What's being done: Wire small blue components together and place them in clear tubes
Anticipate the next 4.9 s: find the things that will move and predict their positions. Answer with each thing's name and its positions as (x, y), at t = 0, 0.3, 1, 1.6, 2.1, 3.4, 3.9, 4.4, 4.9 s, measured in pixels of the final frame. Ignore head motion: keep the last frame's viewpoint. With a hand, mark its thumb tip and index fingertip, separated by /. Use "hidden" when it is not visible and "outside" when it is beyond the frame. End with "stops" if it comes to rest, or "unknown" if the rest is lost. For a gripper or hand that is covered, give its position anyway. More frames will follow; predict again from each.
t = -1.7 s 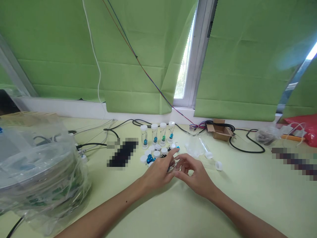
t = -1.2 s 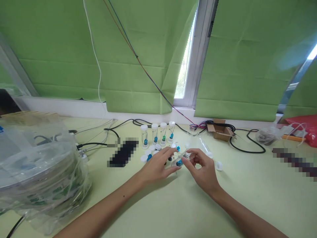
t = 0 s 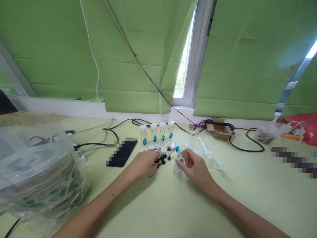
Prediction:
left hand: (154, 162)/(155, 165) (151, 165)/(156, 164) (152, 163)/(155, 161) (153, 162)/(155, 162) (158, 152)/(160, 153) (170, 148)/(175, 148) (170, 148)/(176, 150) (175, 155)/(176, 153) (174, 156)/(177, 155)
right hand: (178, 160)/(182, 158) (178, 160)/(181, 158) (178, 160)/(180, 158) (178, 161)/(179, 157) (177, 161)/(178, 156) (177, 164)/(173, 159) (176, 165)/(175, 164) (175, 167)/(171, 161) (175, 167)/(173, 163)

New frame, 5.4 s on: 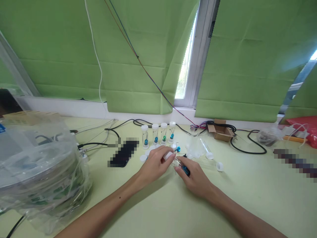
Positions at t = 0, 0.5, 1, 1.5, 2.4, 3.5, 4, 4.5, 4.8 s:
white tube cap: (168, 156) (166, 159) (167, 160) (166, 160) (166, 160) (167, 158) (167, 158) (169, 155) (172, 150)
left hand: (174, 154)/(175, 155) (176, 157)/(174, 162) (174, 157)/(172, 164) (173, 157)/(171, 164) (175, 157)/(172, 163) (177, 158)/(174, 161) (175, 156)/(172, 161) (180, 163)/(176, 152) (180, 160)/(176, 145)
right hand: (177, 167)/(174, 165) (176, 170)/(176, 171) (175, 171)/(173, 171) (175, 171)/(170, 166) (176, 170)/(174, 173) (177, 167)/(175, 173) (176, 167)/(176, 176) (177, 165)/(176, 172) (180, 158)/(178, 168)

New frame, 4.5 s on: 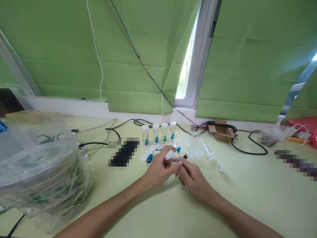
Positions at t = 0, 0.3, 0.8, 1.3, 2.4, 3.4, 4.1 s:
clear tube with blue components: (182, 170) (184, 174) (184, 173) (184, 175) (187, 170) (181, 138) (178, 138)
white tube cap: (169, 155) (172, 150) (174, 149) (178, 152) (190, 154) (183, 131) (178, 130)
left hand: (180, 163)/(177, 152) (180, 160)/(176, 145) (178, 159)/(177, 146) (180, 162)/(181, 148) (180, 168)/(184, 164) (183, 176)/(180, 182) (184, 177)/(179, 185)
right hand: (178, 165)/(176, 172) (181, 158)/(178, 168) (182, 156)/(177, 165) (182, 156)/(177, 154) (186, 157)/(187, 149) (180, 133)/(180, 130) (176, 135)/(177, 133)

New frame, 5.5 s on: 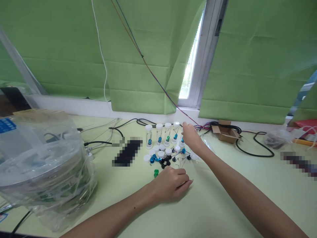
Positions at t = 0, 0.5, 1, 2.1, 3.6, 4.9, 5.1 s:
small blue component: (184, 151) (184, 151) (184, 151) hidden (175, 149) (168, 150) (167, 150)
left hand: (190, 182)/(183, 189) (190, 182)/(183, 190) (190, 182)/(183, 190) (190, 184)/(183, 191) (173, 156)/(174, 150) (169, 153)/(171, 154) (169, 150)/(171, 150)
right hand: (185, 133)/(183, 130) (184, 132)/(182, 129) (182, 131)/(182, 129) (184, 153)/(179, 153) (179, 147)/(176, 147) (171, 148)/(171, 149) (174, 147)/(173, 145)

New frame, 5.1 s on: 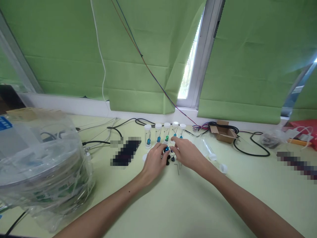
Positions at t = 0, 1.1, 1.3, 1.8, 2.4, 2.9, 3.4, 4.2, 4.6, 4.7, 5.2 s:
small blue component: (166, 149) (168, 148) (168, 150) (167, 145) (159, 138) (155, 136) hidden hidden hidden hidden (173, 155)
small blue component: hidden hidden hidden hidden (159, 159) (159, 159) hidden hidden hidden (162, 158) (177, 154)
left hand: (168, 150)/(170, 150) (170, 149)/(173, 147) (170, 150)/(173, 148) (169, 147)/(169, 143) (164, 139)/(161, 139) (160, 135)/(157, 136) (159, 134)/(158, 135) (161, 136)/(160, 137) (161, 137)/(161, 137) (163, 139)/(163, 138) (177, 156)/(178, 157)
right hand: (173, 147)/(172, 145) (186, 159)/(181, 153) (185, 160)/(179, 154) (187, 161)/(179, 156) (187, 162)/(180, 160) (180, 160)/(176, 160) (155, 165)/(153, 165) (157, 166)/(151, 167) (161, 161)/(157, 166) (165, 159)/(162, 163) (181, 155)/(178, 158)

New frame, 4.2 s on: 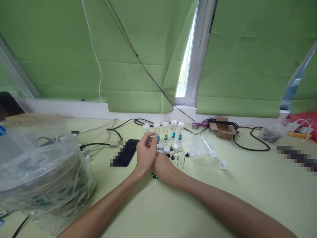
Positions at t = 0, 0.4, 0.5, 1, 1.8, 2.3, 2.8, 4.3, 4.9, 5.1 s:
small blue component: hidden hidden (160, 157) (175, 153) (177, 156) (176, 158) (176, 158) (173, 155) (175, 158) (175, 158)
left hand: (158, 136)/(158, 137) (158, 137)/(158, 136) (160, 138)/(160, 137) (175, 154)/(177, 155) (179, 156)/(180, 157) (178, 155)/(181, 156) (178, 156)/(180, 156) (174, 147)/(175, 155) (175, 147)/(176, 162) (176, 148)/(177, 158)
right hand: (156, 165)/(151, 166) (160, 161)/(156, 165) (164, 158)/(161, 163) (179, 154)/(176, 157) (179, 153)/(177, 156) (178, 153)/(177, 156) (177, 153)/(176, 156) (188, 157)/(195, 164) (195, 168)/(190, 168) (191, 166)/(187, 167)

